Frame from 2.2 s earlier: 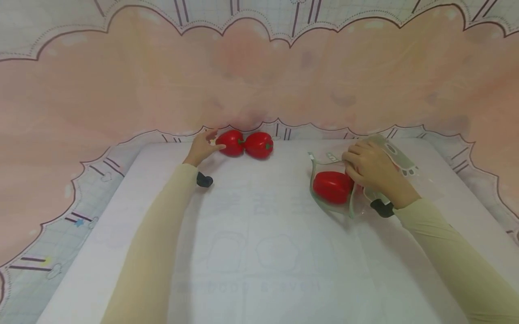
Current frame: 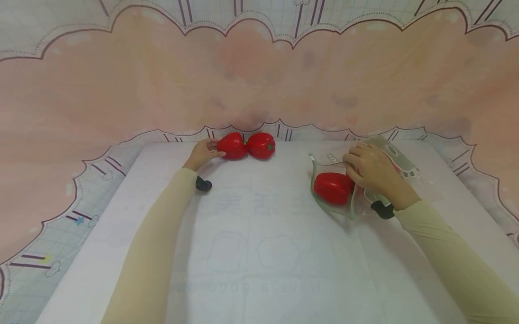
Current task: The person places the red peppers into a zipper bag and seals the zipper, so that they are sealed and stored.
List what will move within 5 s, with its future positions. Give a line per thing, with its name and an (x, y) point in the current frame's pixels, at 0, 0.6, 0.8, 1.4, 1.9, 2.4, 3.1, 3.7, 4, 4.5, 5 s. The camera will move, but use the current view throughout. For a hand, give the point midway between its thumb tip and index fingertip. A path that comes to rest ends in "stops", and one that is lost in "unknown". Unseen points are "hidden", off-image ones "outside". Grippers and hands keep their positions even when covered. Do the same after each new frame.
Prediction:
red bell pepper: (232, 147) (232, 146) (232, 146) (233, 143) (230, 143) (227, 144) (238, 154) (254, 165) (267, 173) (287, 182) (300, 188)
left hand: (217, 148) (219, 147) (219, 146) (221, 142) (218, 141) (215, 143) (225, 154) (241, 163) (254, 170) (273, 178) (287, 182)

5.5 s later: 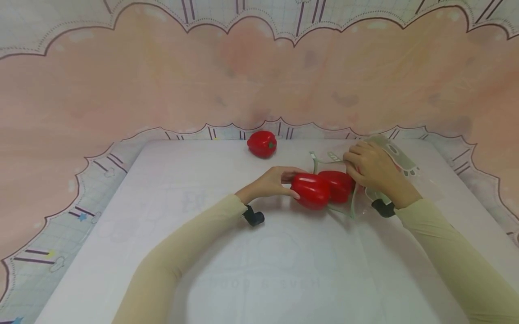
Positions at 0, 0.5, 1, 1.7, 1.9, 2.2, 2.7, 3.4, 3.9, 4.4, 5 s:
red bell pepper: (311, 191) (315, 191) (319, 188) (324, 186) (324, 183) (324, 181) (325, 178) (330, 177) (331, 177) stops
red bell pepper: (337, 186) (339, 185) (341, 184) (346, 184) (348, 183) (349, 183) (352, 183) (358, 184) (360, 185) (362, 188) (362, 190)
left hand: (299, 184) (304, 185) (307, 182) (312, 181) (312, 177) (313, 176) (314, 175) stops

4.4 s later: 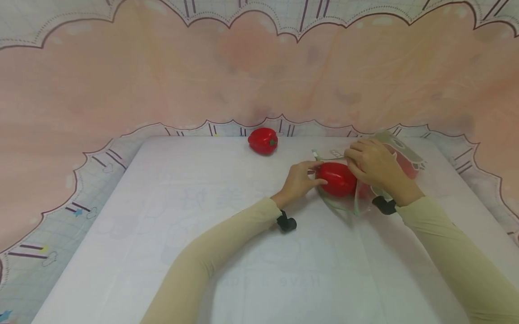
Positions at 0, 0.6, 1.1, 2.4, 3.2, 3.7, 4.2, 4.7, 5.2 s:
left hand: (320, 172) (318, 171) (315, 175) (276, 156) (253, 136) stops

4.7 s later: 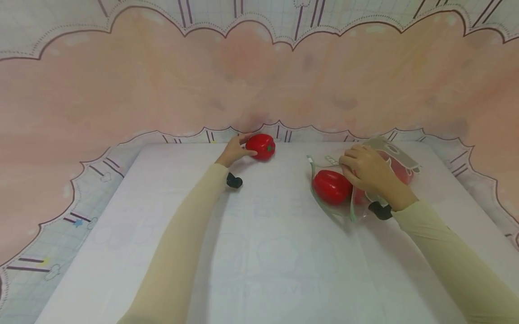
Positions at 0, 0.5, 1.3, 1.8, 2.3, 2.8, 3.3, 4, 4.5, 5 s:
red bell pepper: (260, 147) (261, 148) (263, 149) (264, 149) (265, 149) (266, 149) (267, 150) (269, 161) (273, 175) (283, 188)
left hand: (250, 143) (248, 144) (251, 148) (254, 148) (256, 147) (258, 146) (258, 147) (260, 158) (263, 172) (272, 184)

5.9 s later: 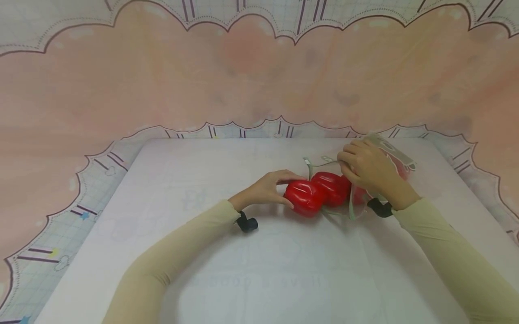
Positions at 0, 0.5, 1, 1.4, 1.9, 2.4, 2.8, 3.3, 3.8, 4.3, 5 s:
red bell pepper: (332, 188) (332, 188) (333, 186) (333, 183) (335, 180) (337, 178) (337, 177) (337, 176) (335, 172) stops
red bell pepper: (305, 198) (309, 202) (312, 200) (314, 195) (317, 192) (320, 188) (322, 187) (322, 186) (331, 194) (333, 199) (336, 196)
left hand: (294, 193) (299, 196) (301, 193) (304, 189) (308, 186) (310, 182) (313, 181) (314, 181) (322, 189) (323, 193) (322, 189)

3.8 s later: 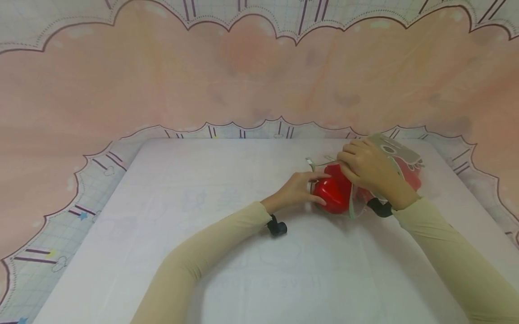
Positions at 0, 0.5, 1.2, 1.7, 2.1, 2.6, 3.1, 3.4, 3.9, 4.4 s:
left hand: (323, 190) (324, 194) (322, 190) (326, 190) (324, 190) (316, 188) (302, 173) (299, 167) (298, 163) (298, 160)
right hand: (333, 164) (333, 164) (333, 163) (334, 163) (335, 163) (333, 163) (333, 164) (330, 167) (323, 176) (319, 185)

